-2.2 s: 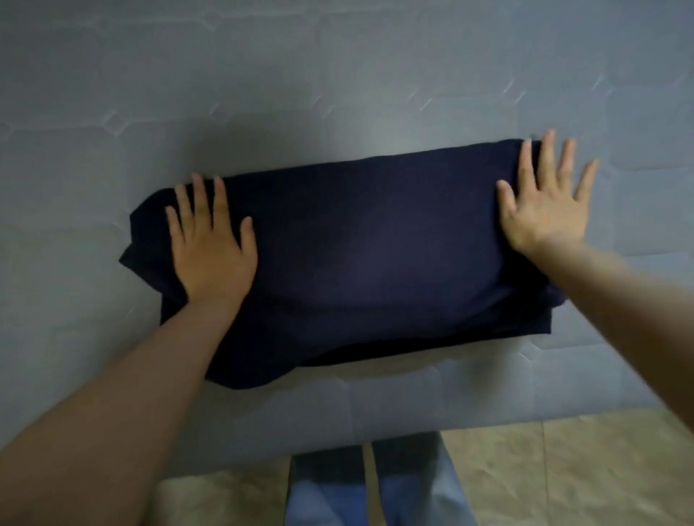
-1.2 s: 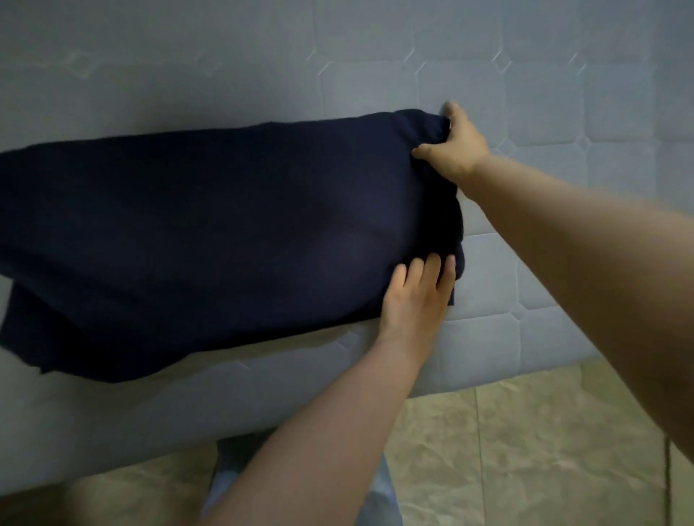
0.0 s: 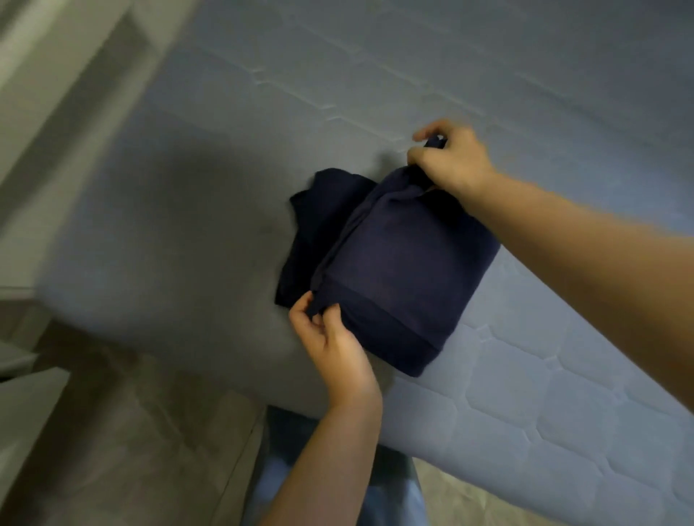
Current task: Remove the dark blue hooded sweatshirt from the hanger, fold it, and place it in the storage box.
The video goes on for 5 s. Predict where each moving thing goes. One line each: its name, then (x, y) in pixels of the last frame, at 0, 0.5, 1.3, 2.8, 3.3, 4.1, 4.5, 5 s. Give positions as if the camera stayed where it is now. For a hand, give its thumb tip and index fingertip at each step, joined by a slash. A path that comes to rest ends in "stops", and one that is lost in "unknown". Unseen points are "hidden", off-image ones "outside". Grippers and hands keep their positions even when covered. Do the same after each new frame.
dark blue hooded sweatshirt: (390, 266) (359, 266) (373, 261) (413, 268) (419, 274) (430, 268) (423, 248) (424, 256)
left hand: (332, 304)/(318, 282) (296, 284)/(289, 285) (309, 258)/(290, 250) (415, 290)/(416, 253) (415, 289)/(418, 255) (371, 244)/(364, 232) (398, 215)/(361, 208) (398, 222)/(347, 234)
right hand: (411, 153)/(412, 138) (346, 186)/(333, 172) (432, 230)/(435, 226) (436, 288)/(455, 258) (428, 373)/(428, 316) (487, 308)/(509, 284) (491, 244)/(486, 261) (490, 252)/(463, 266)

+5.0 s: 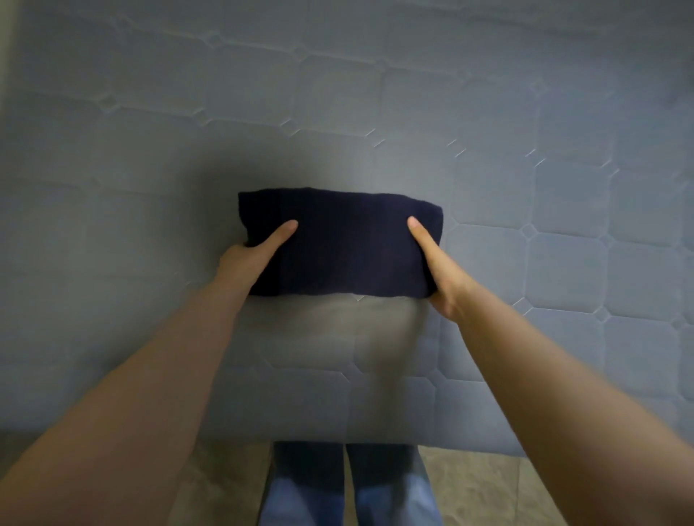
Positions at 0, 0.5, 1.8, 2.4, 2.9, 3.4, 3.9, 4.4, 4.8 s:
dark blue hooded sweatshirt: (345, 243) (410, 257) hidden hidden hidden hidden hidden hidden hidden
left hand: (297, 219)/(264, 244) (332, 216)/(309, 234) unknown
right hand: (404, 220)/(395, 238) (514, 235)/(493, 254) unknown

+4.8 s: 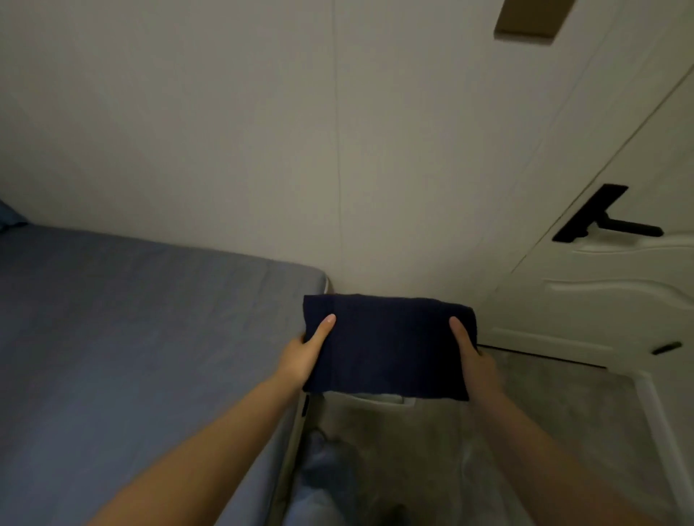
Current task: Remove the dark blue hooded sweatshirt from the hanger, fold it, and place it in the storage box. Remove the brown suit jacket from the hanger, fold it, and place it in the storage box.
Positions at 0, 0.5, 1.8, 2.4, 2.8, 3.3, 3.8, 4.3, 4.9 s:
dark blue hooded sweatshirt: (390, 347) (374, 263) (370, 344) (370, 347) (377, 339) (377, 339) (377, 339) hidden hidden
left hand: (335, 316)/(325, 330) (328, 239)/(326, 251) (347, 335)/(343, 340) (351, 341)/(340, 338) (358, 323)/(363, 319) (376, 295)/(386, 293) (422, 296)/(431, 295) (532, 339)/(536, 340) outside
right hand: (452, 321)/(451, 343) (420, 238)/(432, 260) (394, 350)/(399, 344) (393, 355)/(404, 349) (389, 345)/(389, 327) (402, 306)/(405, 295) (462, 293)/(469, 280) (571, 360)/(592, 356) outside

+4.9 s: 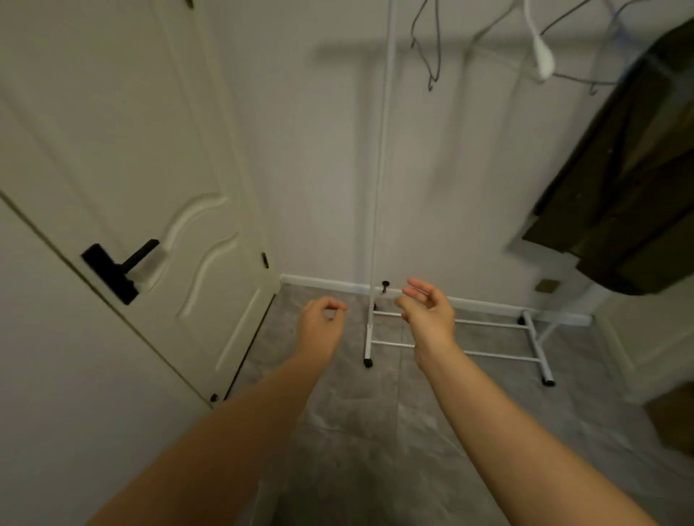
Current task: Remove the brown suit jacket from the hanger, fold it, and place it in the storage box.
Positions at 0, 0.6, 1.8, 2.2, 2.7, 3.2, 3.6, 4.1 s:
brown suit jacket: (629, 179) (629, 179) (629, 179) outside outside outside outside outside
left hand: (338, 313)/(346, 311) (532, 319)/(548, 312) outside outside outside outside outside outside
right hand: (397, 301)/(407, 284) (649, 305)/(671, 288) outside outside outside outside outside outside

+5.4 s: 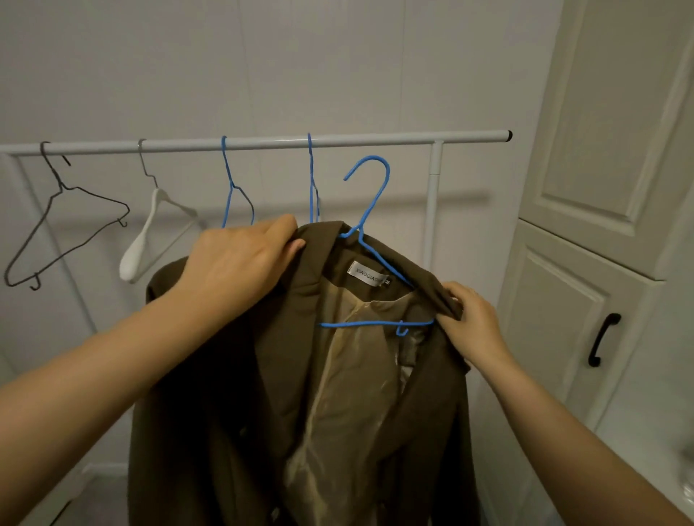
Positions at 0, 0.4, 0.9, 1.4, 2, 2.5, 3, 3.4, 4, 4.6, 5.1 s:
brown suit jacket: (314, 390) (311, 385) (253, 389) (251, 389) (251, 397) (263, 397) (282, 392) (278, 391) (268, 400) (288, 414) (334, 408)
blue wire hanger: (363, 266) (343, 258) (348, 269) (416, 248) (427, 272) (435, 243) (399, 186) (397, 202) (388, 209) stops
left hand: (299, 243)/(273, 246) (275, 232)/(255, 237) (280, 240)/(267, 251) (231, 247)/(230, 260) (258, 264)/(250, 277) (283, 264)/(270, 279) (296, 264)/(286, 274) (295, 264)/(284, 278) (296, 266)/(286, 275) (281, 264)/(270, 275) (294, 274)/(286, 286)
right hand: (436, 314)/(427, 296) (434, 317)/(428, 279) (408, 264)/(392, 267) (481, 243)/(469, 248) (478, 242)/(473, 248) (495, 238)/(478, 229) (438, 191)/(428, 179) (420, 204)/(417, 198) (350, 266)/(316, 233) (348, 370)/(345, 366) (407, 341)/(409, 350)

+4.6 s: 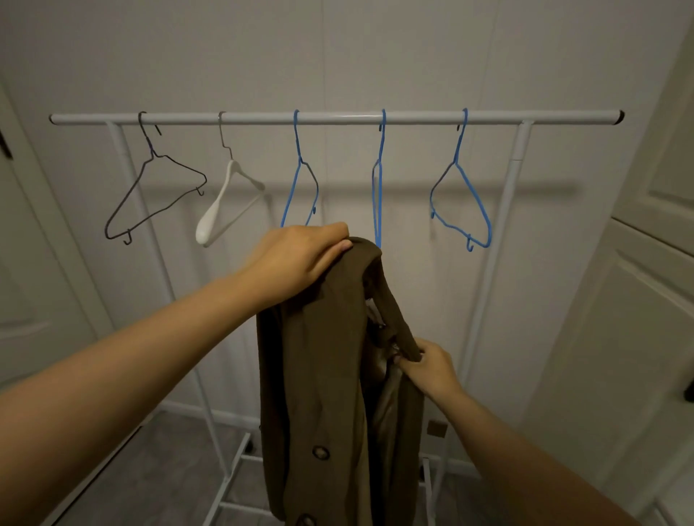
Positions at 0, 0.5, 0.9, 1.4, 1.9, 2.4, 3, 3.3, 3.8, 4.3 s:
brown suit jacket: (336, 390) (381, 393) (397, 394) (416, 474) outside hidden hidden hidden hidden hidden
left hand: (347, 242)/(334, 252) (356, 254)/(346, 265) (404, 297)/(397, 293) (469, 360)/(454, 357) unknown
right hand: (398, 358)/(395, 353) (464, 338)/(466, 348) (546, 355)/(532, 339) outside unknown

